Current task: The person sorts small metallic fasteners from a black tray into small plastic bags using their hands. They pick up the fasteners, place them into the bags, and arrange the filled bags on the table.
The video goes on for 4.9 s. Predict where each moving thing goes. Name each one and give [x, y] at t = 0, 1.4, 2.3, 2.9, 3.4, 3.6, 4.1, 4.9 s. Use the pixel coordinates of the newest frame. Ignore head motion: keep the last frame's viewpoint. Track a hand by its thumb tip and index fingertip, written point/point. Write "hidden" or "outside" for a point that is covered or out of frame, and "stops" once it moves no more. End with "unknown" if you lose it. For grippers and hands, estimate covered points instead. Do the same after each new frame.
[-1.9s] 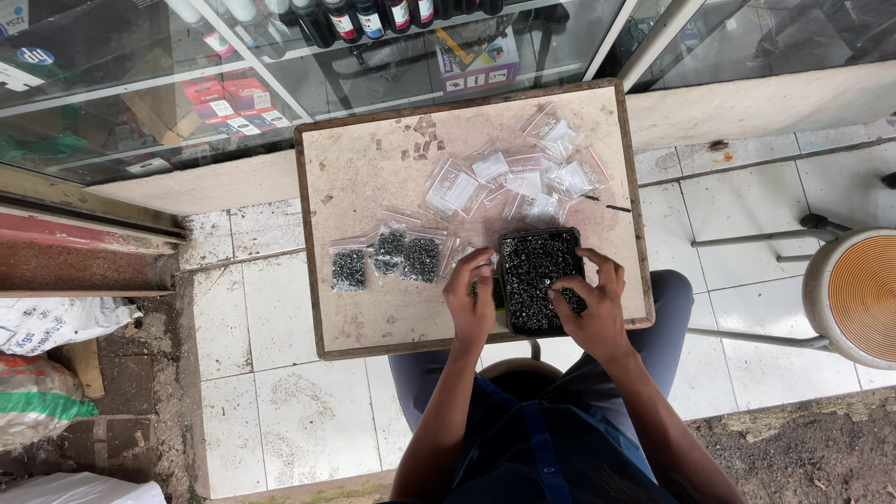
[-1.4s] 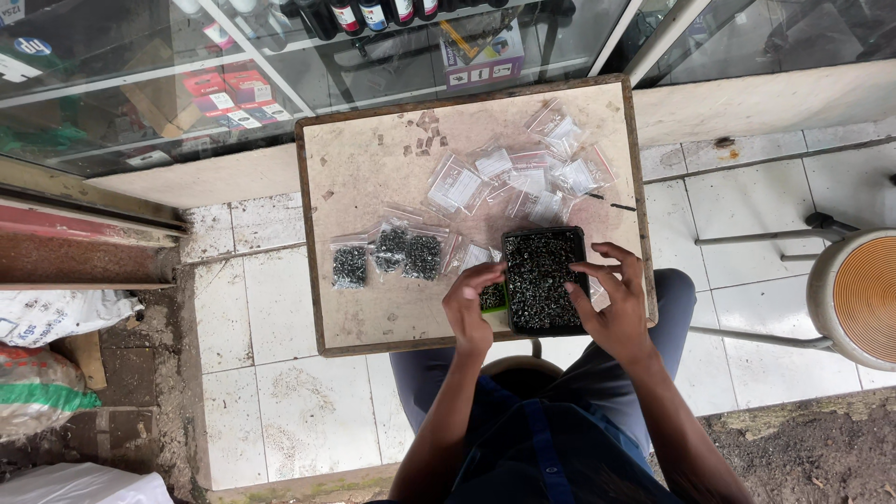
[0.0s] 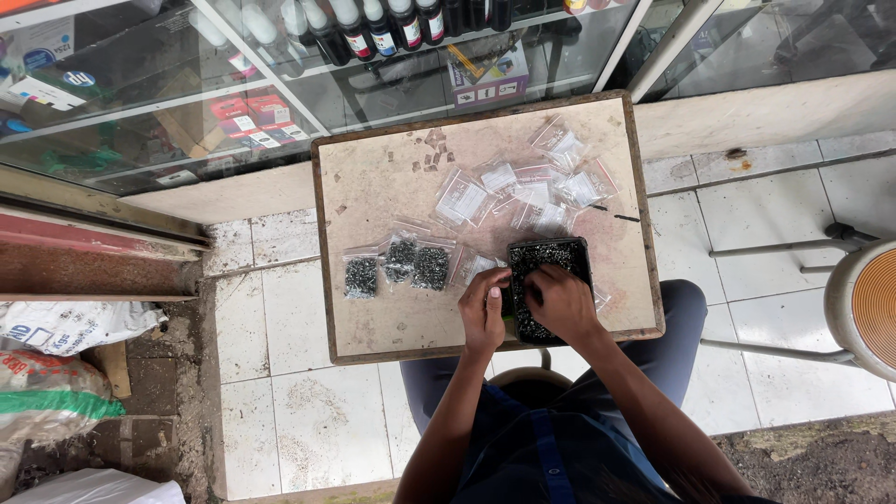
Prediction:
left hand: [491, 286]/[507, 269] [490, 284]/[507, 270] [491, 284]/[508, 273] [476, 271]/[494, 258] [470, 290]/[499, 283] [492, 302]/[508, 283] [500, 301]/[513, 290] [501, 299]/[515, 288]
right hand: [528, 286]/[527, 284] [530, 278]/[526, 275] [527, 283]/[517, 273] [531, 282]/[531, 278] [555, 301]/[551, 286] [574, 288]/[569, 280] [592, 289]/[585, 277] [604, 279]/[601, 265]

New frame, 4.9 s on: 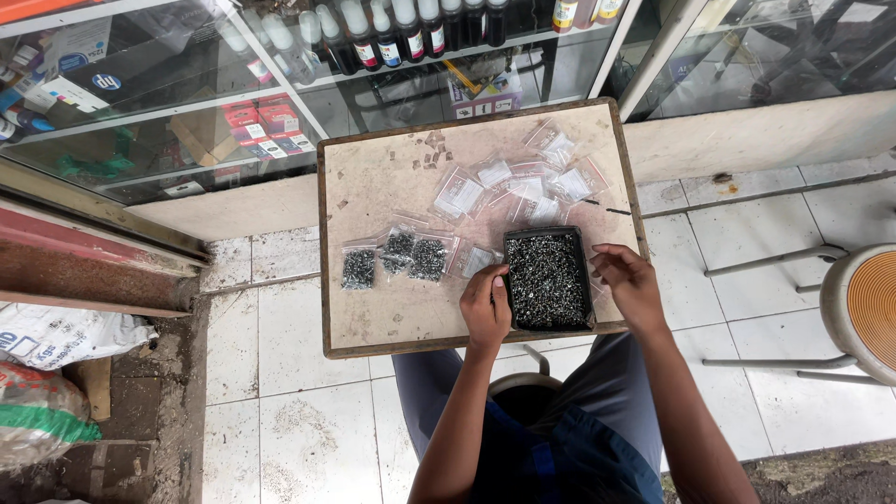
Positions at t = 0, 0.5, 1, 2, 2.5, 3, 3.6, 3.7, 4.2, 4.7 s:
left hand: [495, 276]/[509, 266] [502, 275]/[513, 268] [500, 274]/[512, 268] [495, 275]/[513, 264] [493, 272]/[510, 264] [496, 270]/[509, 262] [483, 269]/[512, 259] [470, 269]/[501, 260] [461, 282]/[496, 267] [468, 283]/[474, 267]
right hand: [596, 263]/[593, 251] [585, 284]/[583, 275] [585, 277]/[579, 277] [591, 279]/[582, 270] [586, 284]/[581, 280] [581, 282]/[575, 278] [533, 289]/[529, 283] [516, 295]/[507, 278] [588, 279]/[584, 260] [564, 290]/[561, 266]

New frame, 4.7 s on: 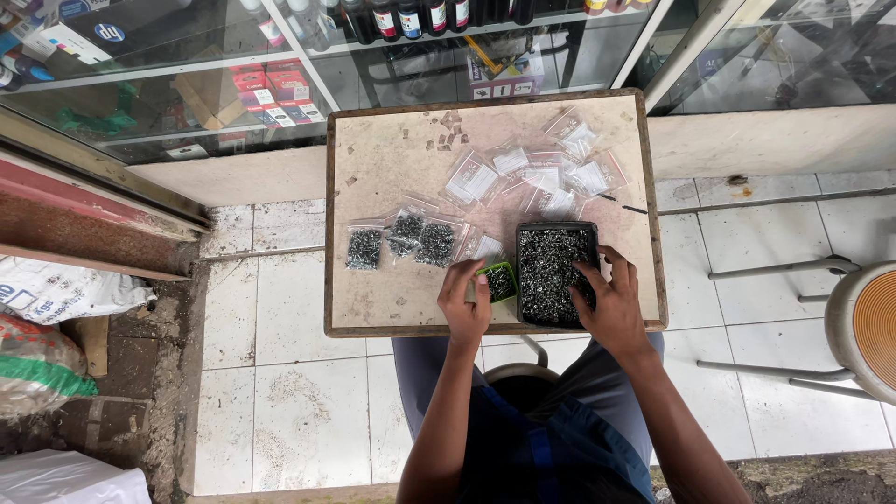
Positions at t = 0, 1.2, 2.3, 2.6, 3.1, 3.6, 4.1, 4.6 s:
small green plastic cup: [496, 283] [532, 290] [560, 281] stops
small clear zip bag: [483, 248] [483, 248] [493, 234] [482, 243] [496, 287] [503, 282] [485, 291] [489, 291]
left hand: [477, 272]/[484, 256] [532, 313]/[519, 255] [495, 256]/[497, 240] [485, 251]/[492, 244] [504, 271]/[488, 260] [495, 304]/[489, 288] [480, 312]/[474, 280] [478, 285]/[485, 269]
right hand: [572, 286]/[573, 262] [538, 314]/[536, 260] [570, 295]/[587, 262] [585, 285]/[593, 268] [513, 309]/[509, 303] [514, 306]/[509, 300] [510, 291]/[510, 277] [507, 285]/[498, 260]

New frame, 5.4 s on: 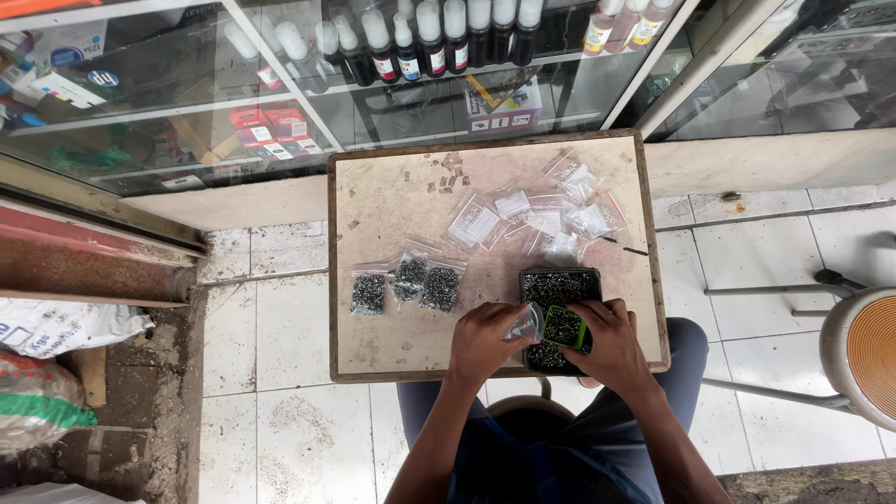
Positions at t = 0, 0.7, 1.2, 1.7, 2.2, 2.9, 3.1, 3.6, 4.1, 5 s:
small green plastic cup: [566, 328] [588, 319] [587, 318] [591, 310] [592, 304] [580, 294] [576, 294] [577, 292] [609, 268] [584, 257]
small clear zip bag: [524, 325] [541, 325] [547, 326] [556, 318] [558, 317] [554, 312] [554, 311] [555, 309] [548, 300] [511, 300]
left hand: [532, 333]/[528, 303] [558, 331]/[548, 304] [575, 330]/[561, 301] [580, 322]/[564, 293] [582, 318]/[564, 293] [576, 310]/[558, 287] [575, 308]/[559, 288] [579, 303]/[563, 283] [578, 309]/[552, 283] [527, 310]/[527, 243]
right hand: [563, 343]/[566, 303] [587, 336]/[588, 291] [593, 337]/[582, 296] [599, 326]/[584, 298] [602, 317]/[581, 292] [591, 312]/[568, 292] [589, 313]/[561, 296] [599, 311]/[568, 299] [611, 286]/[622, 251] [568, 275]/[564, 242]

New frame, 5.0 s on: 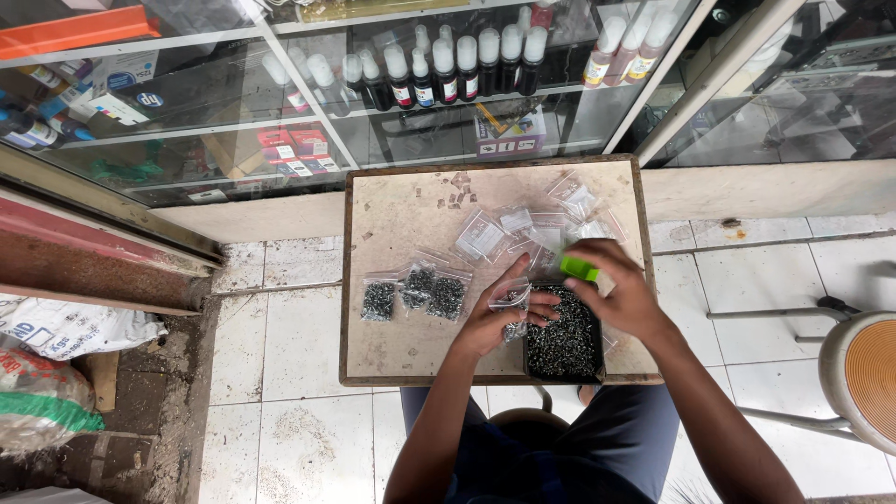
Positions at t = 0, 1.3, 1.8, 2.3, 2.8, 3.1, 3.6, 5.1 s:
small clear zip bag: [512, 308] [518, 291] [523, 284] [528, 284] [525, 288] [527, 292] [531, 304] [530, 311]
left hand: [527, 317]/[528, 255] [539, 294]/[539, 285] [523, 287]/[522, 277] [525, 282]/[523, 277] [510, 285]/[513, 283] [514, 291]/[517, 289] [519, 310]/[524, 308] [515, 309]/[520, 308]
right hand: [566, 285]/[562, 253] [539, 279]/[533, 278] [538, 273]/[530, 272] [543, 278]/[538, 272] [548, 282]/[543, 281] [549, 289]/[542, 292] [543, 309]/[536, 302] [551, 308]/[545, 310]

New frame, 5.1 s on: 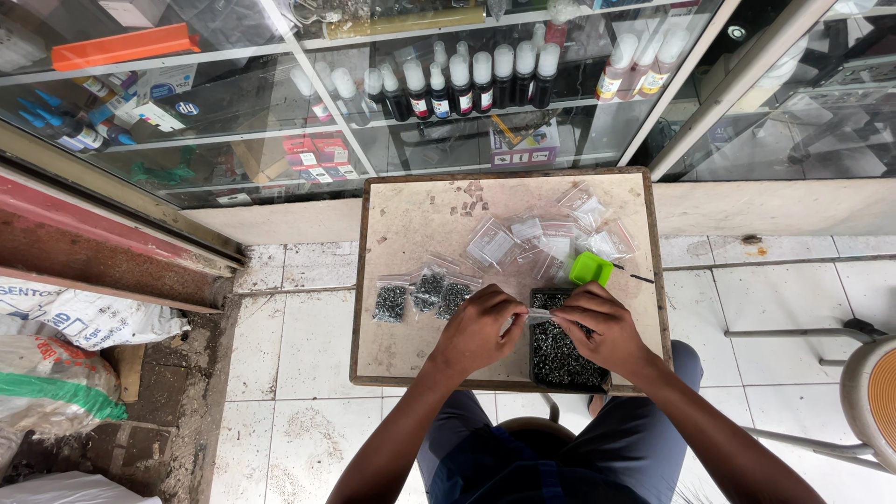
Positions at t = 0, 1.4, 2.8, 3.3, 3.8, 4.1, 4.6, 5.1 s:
small green plastic cup: [589, 270] [589, 270] [589, 270] [591, 277] [607, 305] [608, 306] [609, 309] [597, 316]
small clear zip bag: [535, 316] [437, 336] [406, 309] stops
black tray of fasteners: [568, 340] [568, 340] [563, 345] [549, 351] [550, 350] [544, 340] stops
left hand: [520, 314]/[525, 312] [440, 333]/[436, 328] [538, 359]/[539, 347] [517, 350]/[524, 345] [523, 318]/[518, 292] [511, 303]/[523, 280] [533, 332]/[528, 337] [547, 313]/[548, 307]
right hand: [555, 314]/[549, 316] [508, 348]/[504, 344] [627, 335]/[607, 325] [597, 296]/[594, 287] [604, 326]/[605, 322] [608, 324]/[606, 321] [609, 327]/[606, 325] [608, 332]/[604, 329]

